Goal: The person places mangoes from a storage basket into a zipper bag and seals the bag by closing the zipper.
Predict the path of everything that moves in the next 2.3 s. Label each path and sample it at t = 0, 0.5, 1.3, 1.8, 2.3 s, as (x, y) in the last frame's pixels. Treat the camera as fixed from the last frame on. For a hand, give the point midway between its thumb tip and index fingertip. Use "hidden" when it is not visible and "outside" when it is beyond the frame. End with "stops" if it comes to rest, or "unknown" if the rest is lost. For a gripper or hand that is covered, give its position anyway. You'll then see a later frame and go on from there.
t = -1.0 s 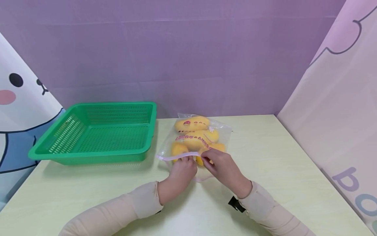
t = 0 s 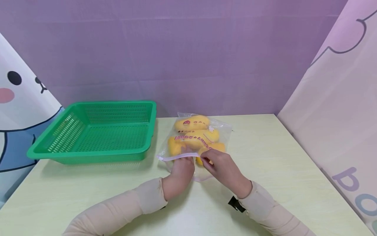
left hand: (188, 158) (186, 171) (156, 167) (156, 162) (156, 167)
right hand: (201, 160) (200, 165) (201, 175) (203, 177) (204, 176)

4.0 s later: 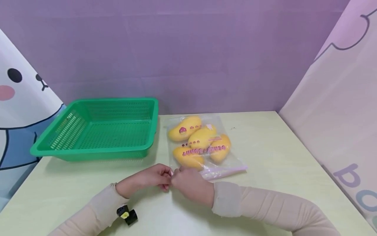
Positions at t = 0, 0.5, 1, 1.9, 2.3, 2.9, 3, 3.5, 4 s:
left hand: (172, 183) (170, 184) (170, 186) (169, 181) (168, 180) (165, 179) (165, 179) (163, 178) (162, 178)
right hand: (180, 180) (178, 182) (178, 184) (184, 179) (191, 177) (202, 174) (204, 175) (213, 174) (222, 174)

